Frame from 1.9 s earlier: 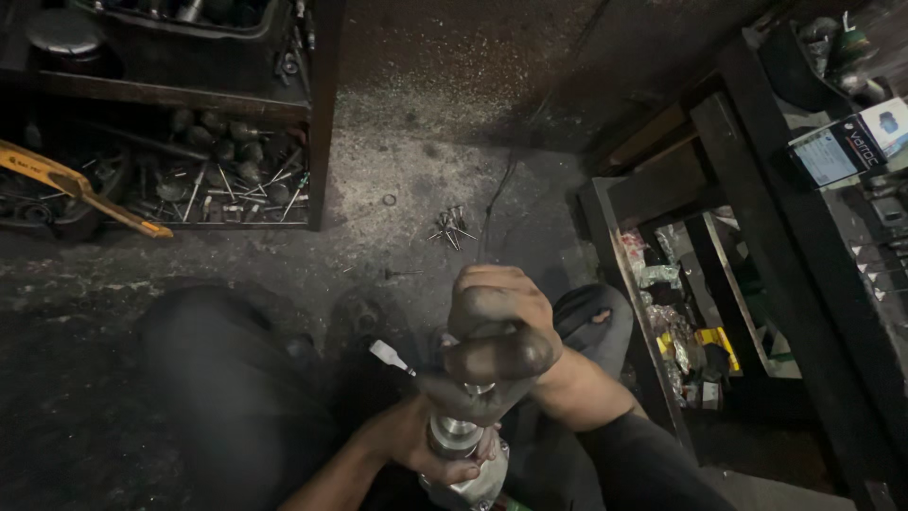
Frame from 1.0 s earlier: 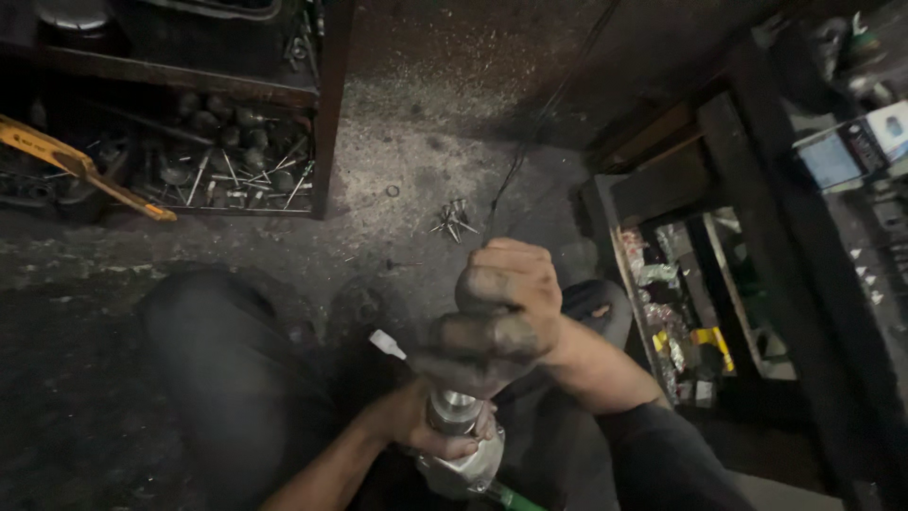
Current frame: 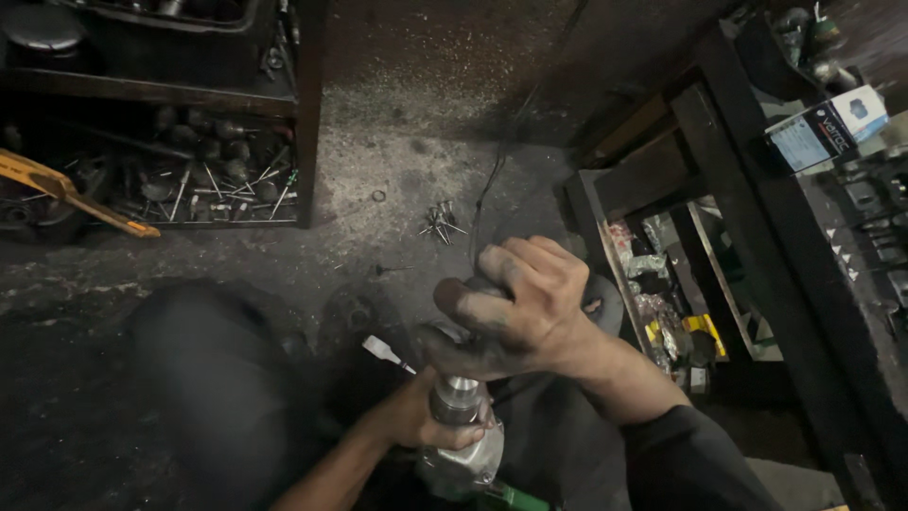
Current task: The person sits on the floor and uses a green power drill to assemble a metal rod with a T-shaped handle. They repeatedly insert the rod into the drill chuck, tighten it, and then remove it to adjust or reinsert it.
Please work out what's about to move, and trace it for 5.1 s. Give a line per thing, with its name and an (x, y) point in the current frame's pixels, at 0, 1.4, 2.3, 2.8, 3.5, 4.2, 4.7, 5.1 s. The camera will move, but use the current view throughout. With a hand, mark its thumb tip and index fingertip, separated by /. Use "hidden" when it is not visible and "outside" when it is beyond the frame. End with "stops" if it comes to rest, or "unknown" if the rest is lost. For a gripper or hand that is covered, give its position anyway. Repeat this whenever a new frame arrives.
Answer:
green power drill: (465, 451) (461, 471) stops
shiny engine valve: hidden (468, 379) (461, 370) (461, 369) (439, 370) (452, 368) (447, 370) (443, 365)
brown sandpaper piece: (450, 297) (464, 356) (468, 351) (461, 327) (440, 335) (448, 329) (446, 343) (452, 348)
left hand: (477, 438)/(483, 415) (470, 468)/(487, 433) (469, 465)/(489, 422) (467, 462)/(484, 426) (463, 463)/(473, 439) (464, 467)/(470, 449) (462, 463)/(474, 434) (464, 463)/(473, 433)
right hand: (424, 330)/(455, 299) (412, 366)/(458, 357) (427, 361)/(461, 314) (401, 353)/(509, 305) (385, 355)/(429, 320) (394, 364)/(481, 313) (376, 366)/(428, 335) (398, 349)/(431, 338)

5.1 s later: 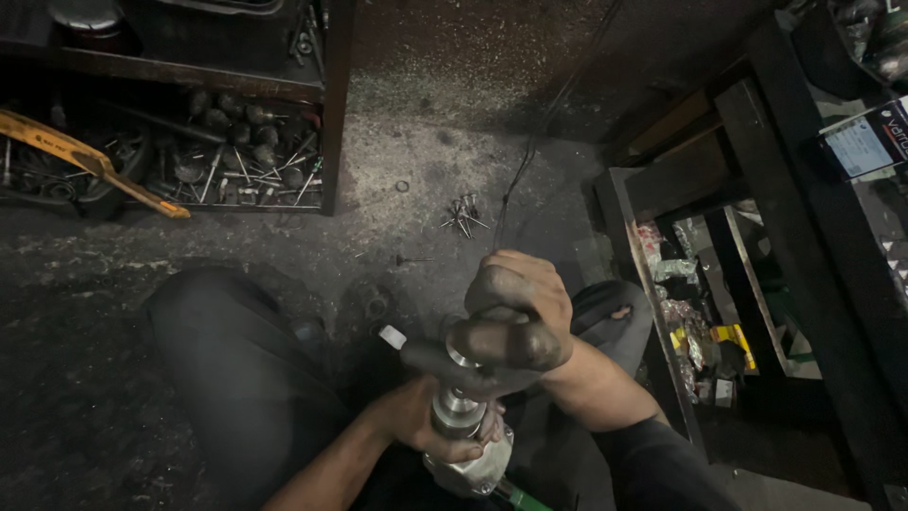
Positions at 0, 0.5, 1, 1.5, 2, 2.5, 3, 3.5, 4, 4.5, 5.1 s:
green power drill: (470, 460) (463, 436) (469, 403) (483, 390) (481, 391) (485, 422) (503, 435) (468, 385) (459, 384) (462, 388) (469, 392)
shiny engine valve: (463, 355) (423, 318) (331, 341) (346, 338) (366, 321) (455, 267) (500, 273) (468, 234) (444, 235) (440, 231) (443, 227)
brown sandpaper piece: (477, 341) (455, 200) hidden hidden hidden hidden hidden hidden hidden hidden hidden
green-backed sandpaper piece: hidden hidden hidden hidden hidden (433, 188) (505, 224) (470, 217) (459, 222) (447, 230) (439, 250)
left hand: (478, 456)/(489, 426) (460, 430)/(465, 410) (441, 421)/(442, 399) (458, 407)/(456, 391) (455, 402)/(459, 386) (482, 397)/(482, 377) (509, 409)/(512, 388) (475, 342)/(482, 339) (455, 333)/(464, 333) (458, 337)/(460, 342) (463, 342)/(469, 338)
right hand: (420, 337)/(456, 329) (437, 210)/(443, 201) (441, 307)/(440, 301) (387, 297)/(388, 299) (370, 274)/(369, 260) (448, 190)/(455, 154) (532, 217)/(524, 202) (490, 218)/(457, 209) (475, 220)/(450, 219) (462, 214)/(452, 218) (450, 233)/(443, 243)

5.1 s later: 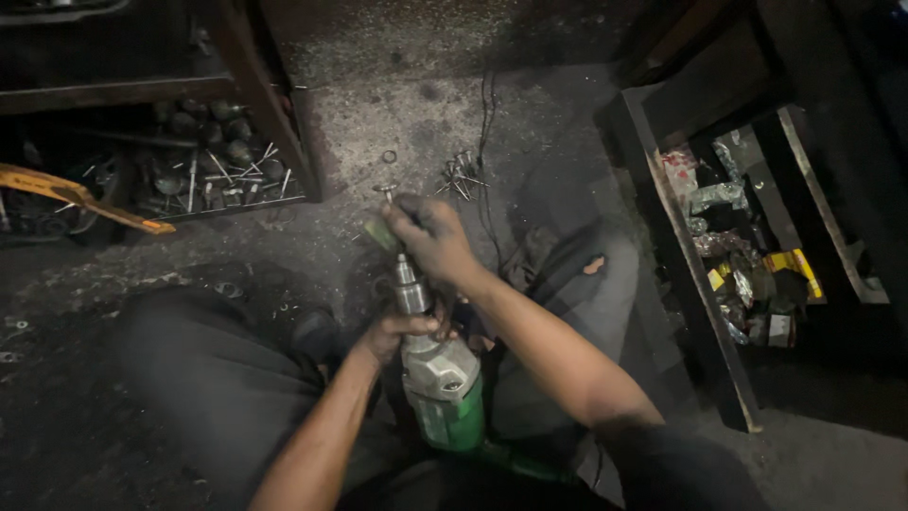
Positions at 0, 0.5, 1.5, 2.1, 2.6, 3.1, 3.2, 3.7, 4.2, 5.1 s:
green power drill: (440, 373) (442, 366) (443, 360) (442, 362) (446, 364) (443, 364) (444, 363) (446, 362) (447, 365) (455, 473)
shiny engine valve: (390, 203) (388, 204) (397, 221) (408, 222) (412, 211) (405, 212) (409, 212) (410, 206) (418, 207) (480, 345)
green-backed sandpaper piece: (379, 231) (385, 242) (385, 197) (392, 201) (409, 197) (402, 188) (404, 186) (408, 179) (416, 192) hidden
left hand: (427, 323)/(438, 317) (427, 316)/(435, 315) (427, 305)/(440, 305) (433, 304)/(444, 307) (441, 304)/(449, 307) (438, 303)/(449, 309) (440, 303)/(448, 308) (442, 303)/(453, 306) (445, 306)/(453, 306) (471, 468)/(492, 424)
right hand: (386, 212)/(386, 222) (386, 225)/(382, 230) (400, 187)/(394, 190) (399, 187)/(399, 194) (422, 190)/(399, 194) (412, 184)/(401, 166) (407, 184)/(396, 166) (419, 179)/(406, 174) (395, 195)/(404, 173) (409, 348)/(448, 312)

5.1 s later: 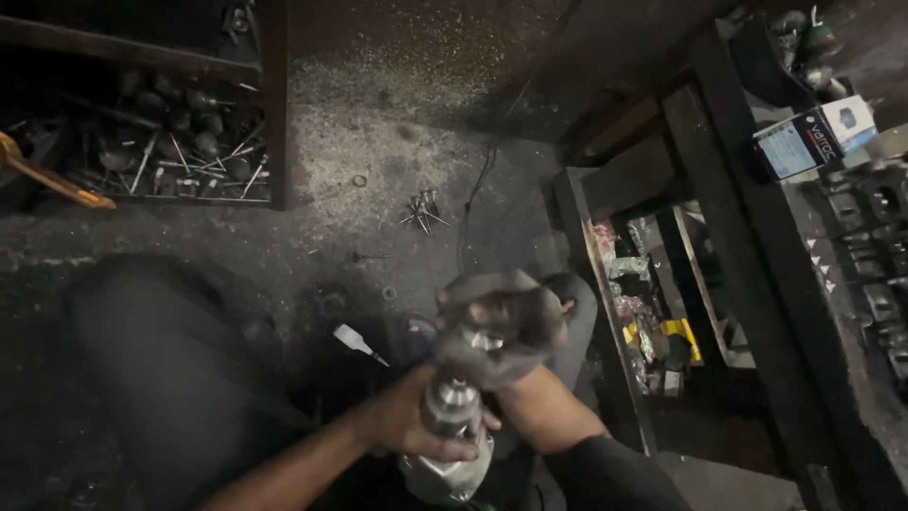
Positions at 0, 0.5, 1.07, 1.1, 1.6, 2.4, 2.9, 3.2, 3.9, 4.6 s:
green power drill: (451, 463) (449, 463) (450, 459) (449, 458) (440, 447) (396, 351) (343, 315) (338, 290) (373, 379) (408, 396)
shiny engine valve: (480, 345) (469, 351) (456, 358) (455, 358) (445, 309) (299, 185) (147, 210) (70, 197) (326, 194) (527, 190)
left hand: (468, 457)/(486, 418) (472, 459)/(487, 412) (461, 483)/(474, 405) (460, 482)/(474, 402) (457, 451)/(466, 355) (360, 262)/(363, 263) (275, 253)/(266, 247) (246, 212)/(223, 199) (306, 252)/(365, 263) (358, 261)/(413, 283)
right hand: (444, 329)/(509, 288) (410, 380)/(445, 341) (411, 366)/(450, 327) (413, 364)/(454, 327) (442, 342)/(449, 336) (485, 414)/(473, 383) (451, 354)/(431, 330) (454, 320)/(432, 288) (460, 486)/(441, 446) (530, 190)/(525, 168)

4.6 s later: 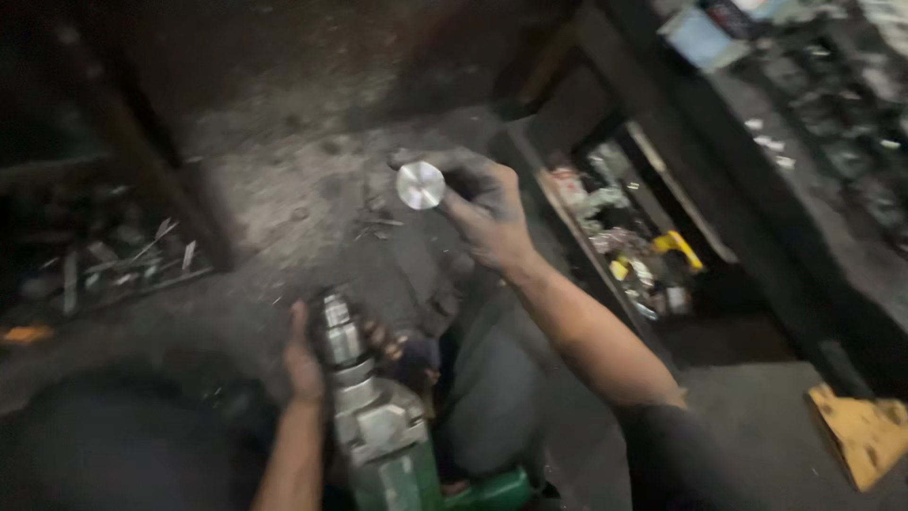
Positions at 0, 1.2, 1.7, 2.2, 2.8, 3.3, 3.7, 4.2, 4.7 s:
green power drill: (380, 426) (363, 403) (378, 405) (378, 381) (375, 384) (377, 422) (375, 420) (352, 397) (349, 411)
dark engine valve: (337, 275) (337, 275) (337, 275) (329, 245) (315, 193) (298, 246) (282, 246) (238, 235) (191, 284)
left hand: (291, 303)/(355, 308) (331, 344)/(361, 345) (356, 354)/(366, 346) (364, 346)/(369, 340) (324, 315)/(368, 314) (334, 352)/(369, 307) (285, 326)/(365, 305) (257, 314)/(317, 318) (295, 348)/(300, 336)

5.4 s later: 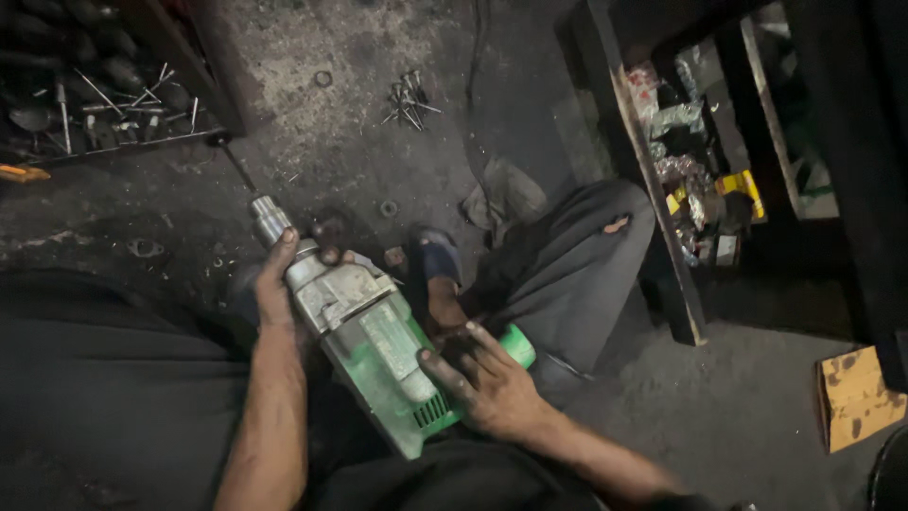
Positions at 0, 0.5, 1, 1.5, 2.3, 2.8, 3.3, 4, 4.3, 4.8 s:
green power drill: (352, 309) (373, 332) (375, 329) (355, 329) (403, 330) (412, 333) (417, 336) stops
dark engine valve: (234, 163) (277, 129) (309, 140) (243, 131) (341, 137) (362, 131) (370, 127) (375, 134) stops
flat silver scraper blade: hidden hidden hidden hidden (331, 160) (364, 119) (364, 114) (357, 115) (359, 115) (369, 117)
left hand: (290, 232)/(319, 237) (321, 258)/(360, 256) (348, 259)/(375, 256) (314, 285)/(339, 270) (374, 261)/(394, 262) (388, 266)/(411, 265) (394, 271)/(418, 268) (397, 274)/(430, 261) (400, 272)/(431, 264) (403, 274)/(427, 268)
right hand: (455, 381)/(425, 352) (407, 253)/(391, 203) (354, 175)/(338, 193) (386, 236)/(385, 228) (340, 179)/(333, 168) (331, 143)/(335, 132) (329, 130)/(346, 125) (332, 129)/(341, 135) (330, 125)/(340, 135) (340, 126)/(349, 132)

